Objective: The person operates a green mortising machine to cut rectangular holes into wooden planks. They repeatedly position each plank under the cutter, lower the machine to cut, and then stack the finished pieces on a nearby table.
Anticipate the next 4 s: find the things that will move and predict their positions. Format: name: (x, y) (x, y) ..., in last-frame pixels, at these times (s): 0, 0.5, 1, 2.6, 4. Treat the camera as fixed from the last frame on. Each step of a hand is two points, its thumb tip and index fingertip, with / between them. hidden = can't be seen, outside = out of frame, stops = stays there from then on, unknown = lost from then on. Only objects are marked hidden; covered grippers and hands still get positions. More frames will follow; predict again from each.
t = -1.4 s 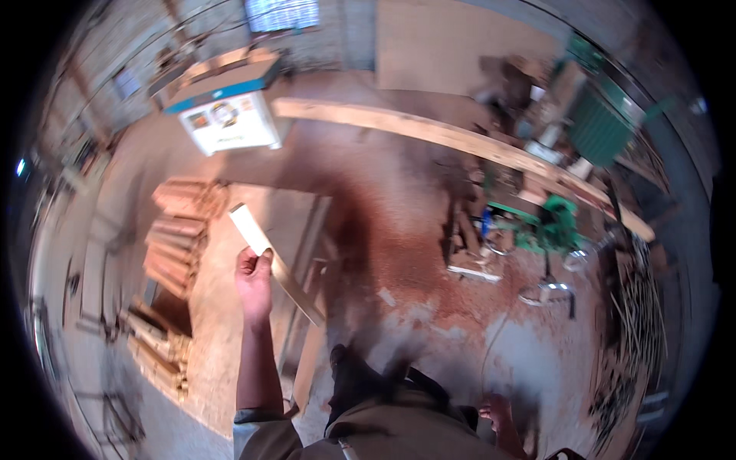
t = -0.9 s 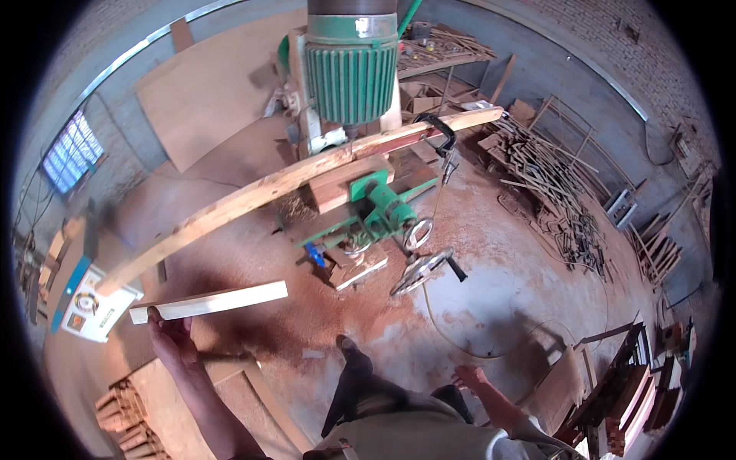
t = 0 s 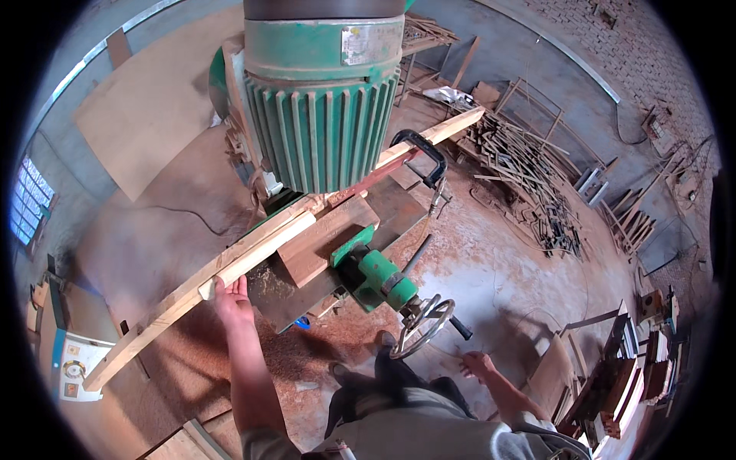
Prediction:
short pale wooden plank: (259, 254) (276, 245) (271, 248) stops
dark metal vise clamp lever: (414, 258) (414, 258) (413, 253) (338, 318) (338, 318)
long green feed lever with pale grip: (408, 5) (408, 5) hidden hidden (537, 150)
left hand: (216, 278)/(223, 270) (233, 269)/(239, 264) stops
right hand: (465, 356)/(461, 360) (473, 319)/(469, 323) (435, 211)/(419, 221) unknown

